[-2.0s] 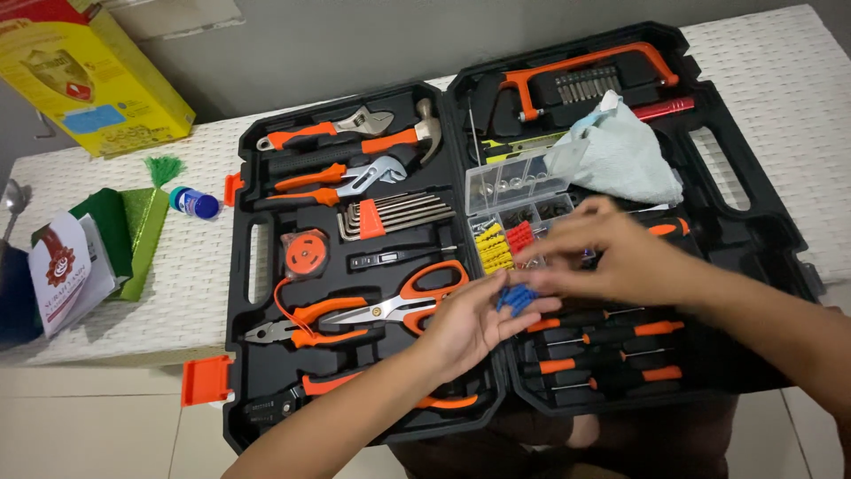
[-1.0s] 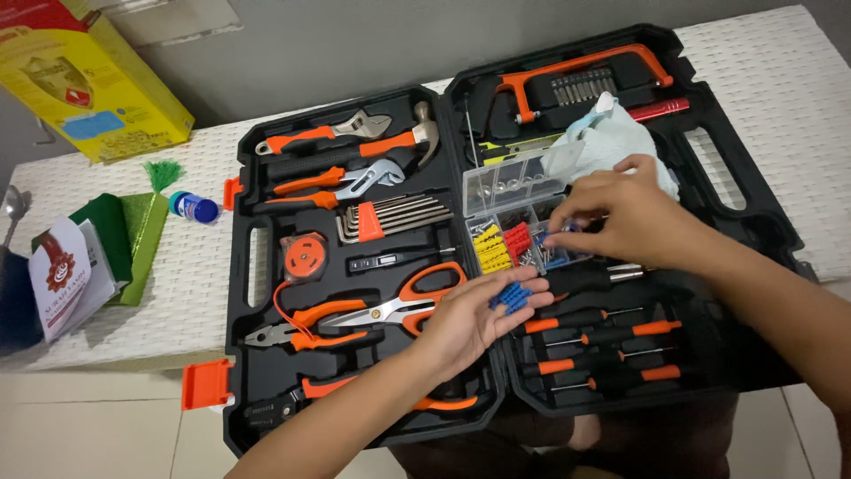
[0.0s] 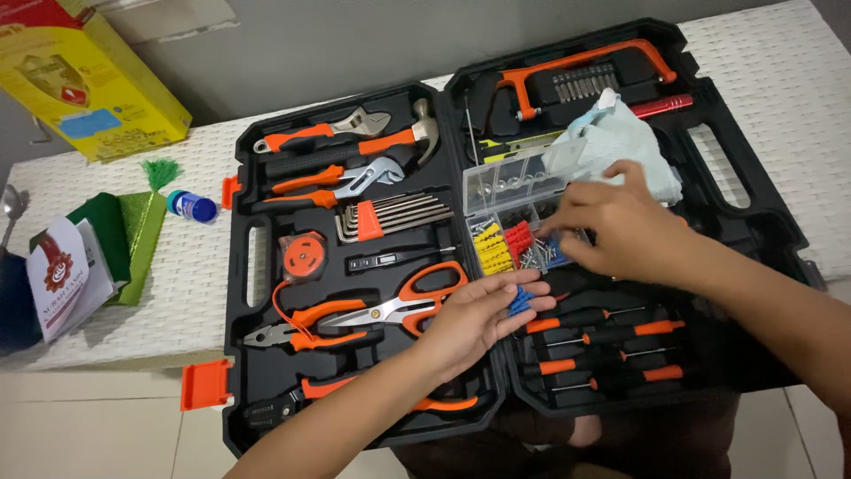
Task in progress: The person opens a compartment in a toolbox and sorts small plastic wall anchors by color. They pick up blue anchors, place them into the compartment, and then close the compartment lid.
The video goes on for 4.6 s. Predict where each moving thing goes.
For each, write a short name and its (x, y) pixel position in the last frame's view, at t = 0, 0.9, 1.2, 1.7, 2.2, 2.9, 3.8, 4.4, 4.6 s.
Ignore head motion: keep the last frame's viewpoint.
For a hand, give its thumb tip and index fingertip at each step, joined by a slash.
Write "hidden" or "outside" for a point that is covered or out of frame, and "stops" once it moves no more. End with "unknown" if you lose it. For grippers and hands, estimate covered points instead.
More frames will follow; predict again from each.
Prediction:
left hand: (514, 288)/(537, 272) (511, 283)/(537, 272) (503, 274)/(532, 271) (515, 290)/(535, 271) (514, 291)/(534, 274) (515, 291)/(536, 272) (509, 280)/(538, 278) stops
right hand: (562, 236)/(553, 232) (559, 238)/(561, 230) (530, 292)/(513, 275) (568, 245)/(563, 247) (572, 248)/(563, 248) (568, 253)/(564, 244) (534, 286)/(513, 279) (565, 274)/(567, 259) (562, 272)/(565, 266)

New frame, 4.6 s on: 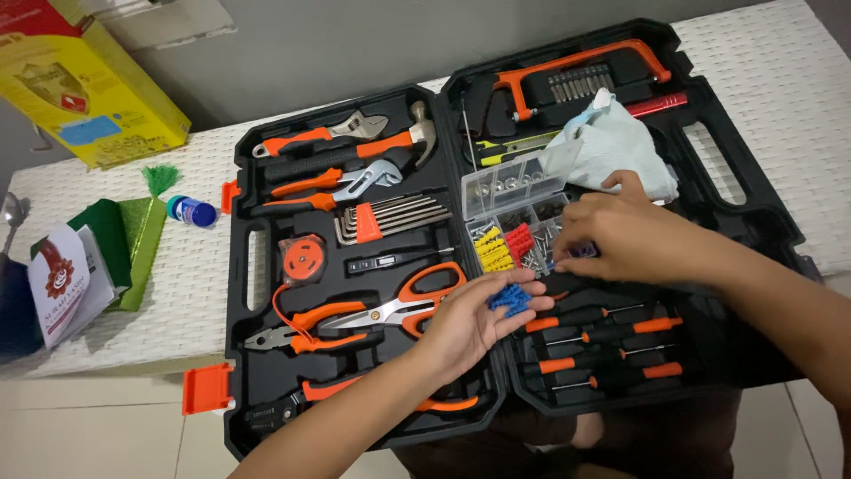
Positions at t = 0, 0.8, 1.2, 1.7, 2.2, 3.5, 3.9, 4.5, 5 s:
bunch of blue wall anchors: (511, 299) (511, 294) (506, 291) (503, 292) (494, 285) (467, 264) stops
left hand: (504, 275)/(534, 274) (503, 271)/(534, 273) (502, 270)/(530, 269) (498, 271)/(527, 268) (478, 262)/(519, 257) (447, 247)/(482, 232) stops
right hand: (562, 270)/(565, 264) (575, 225)/(549, 231) (580, 241)/(554, 248) (575, 242)/(536, 234) (563, 237)/(537, 240) (522, 261)/(512, 251) (526, 250)/(533, 236) (526, 254)/(530, 240) (524, 258)/(530, 244)

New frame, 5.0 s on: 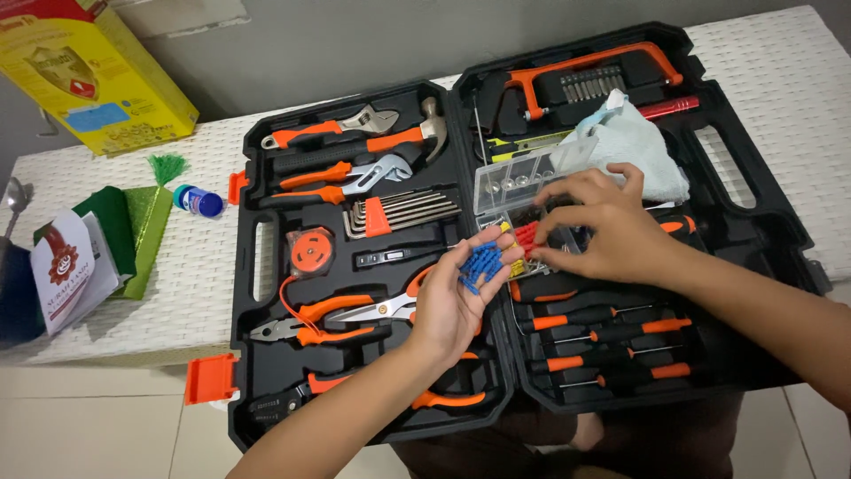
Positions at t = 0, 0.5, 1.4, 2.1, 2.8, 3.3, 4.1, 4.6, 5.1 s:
bunch of blue wall anchors: (481, 265) (488, 268) (509, 291) (502, 283) (504, 283) (508, 290) (504, 274) stops
left hand: (464, 243)/(498, 230) (470, 243)/(507, 232) (500, 257)/(538, 258) (494, 253)/(530, 247) (486, 250)/(524, 247) (508, 280)/(526, 259) (503, 272)/(515, 243) stops
right hand: (533, 255)/(540, 241) (542, 240)/(547, 233) (545, 264)/(540, 253) (563, 225)/(565, 224) (533, 273)/(524, 249) (533, 278)/(527, 266) (528, 277)/(518, 251) (553, 229)/(555, 219) (553, 240)/(556, 221)

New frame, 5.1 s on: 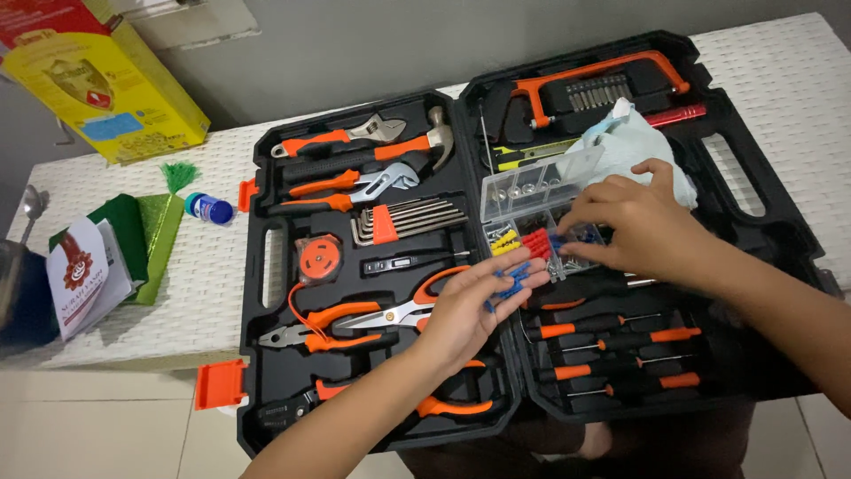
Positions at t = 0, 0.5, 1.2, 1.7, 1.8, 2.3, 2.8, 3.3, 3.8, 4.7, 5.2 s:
bunch of blue wall anchors: (509, 283) (513, 283) (505, 284) (510, 286) (511, 285) (517, 290) (510, 285) (508, 282) (514, 288) (520, 299) (517, 298)
left hand: (513, 282)/(528, 250) (514, 289)/(529, 250) (501, 299)/(524, 249) (508, 301)/(526, 252) (512, 300)/(528, 256) (517, 301)/(530, 264) (515, 297)/(534, 257) (511, 298)/(527, 250) (513, 302)/(527, 259) (524, 312)/(531, 261) (519, 308)/(529, 259)
right hand: (563, 246)/(566, 228) (545, 261)/(537, 246) (566, 235)/(573, 234) (550, 256)/(548, 244) (541, 286)/(532, 267) (541, 289)/(540, 283) (575, 249)/(569, 244) (563, 231)/(577, 233) (532, 291)/(532, 273) (536, 298)/(530, 290) (537, 300)/(530, 288)

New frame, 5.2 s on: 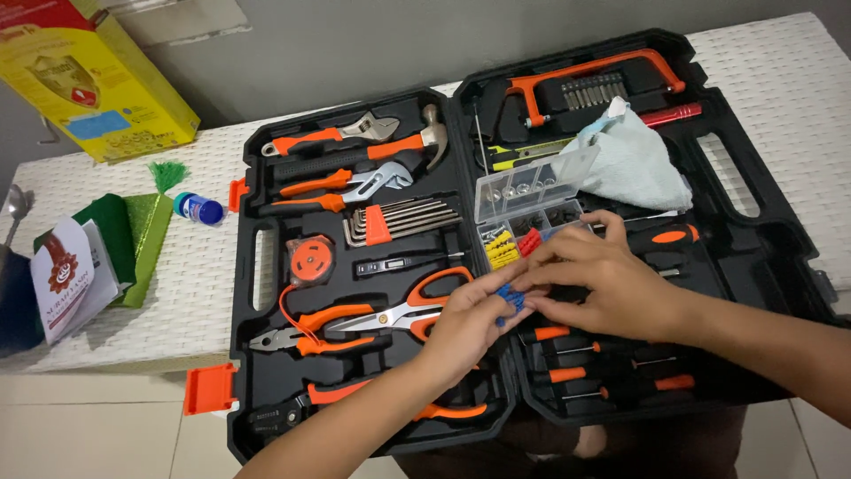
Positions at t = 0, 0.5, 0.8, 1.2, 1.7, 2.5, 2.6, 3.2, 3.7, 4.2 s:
left hand: (513, 309)/(523, 260) (517, 314)/(526, 260) (524, 318)/(533, 261) (520, 310)/(529, 261) (521, 302)/(529, 261) (519, 286)/(525, 254) (522, 286)/(523, 254) (517, 288)/(521, 256) (526, 309)/(527, 258) (531, 313)/(532, 263)
right hand: (530, 301)/(523, 289) (527, 304)/(531, 292) (532, 307)/(531, 297) (535, 311)/(544, 299) (542, 295)/(553, 290) (544, 286)/(548, 284) (549, 285)/(554, 281) (534, 291)/(542, 283) (536, 296)/(532, 283) (538, 305)/(531, 295)

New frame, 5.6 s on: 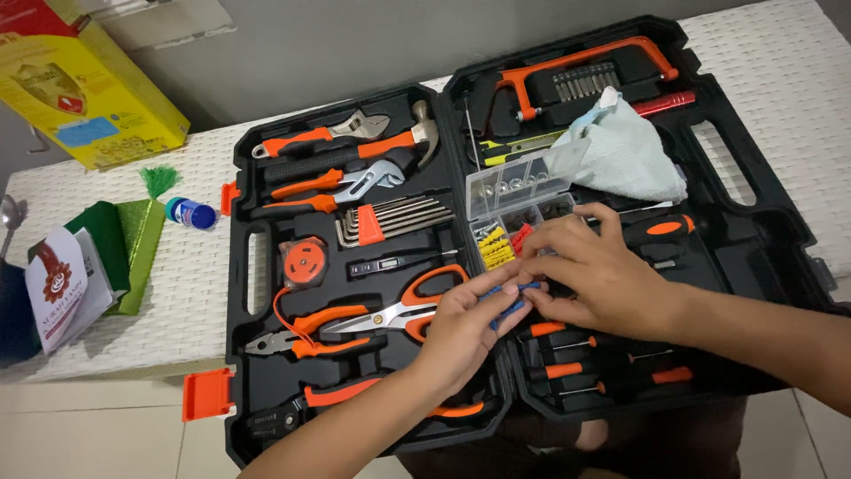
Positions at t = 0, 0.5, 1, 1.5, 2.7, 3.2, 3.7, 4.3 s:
bunch of blue wall anchors: (512, 301) (502, 309) (500, 307) (499, 306) (506, 295) (484, 298) (491, 312) (513, 292)
left hand: (515, 290)/(527, 261) (505, 288)/(520, 258) (501, 291)/(518, 258) (494, 296)/(517, 257) (509, 306)/(523, 258) (490, 280)/(504, 244) (492, 285)/(503, 240) (515, 315)/(515, 256)
right hand: (530, 288)/(521, 273) (556, 224)/(566, 215) (552, 227)/(558, 218) (549, 234)/(553, 221) (532, 304)/(524, 291) (558, 239)/(569, 225) (548, 230)/(550, 217) (527, 295)/(517, 285)

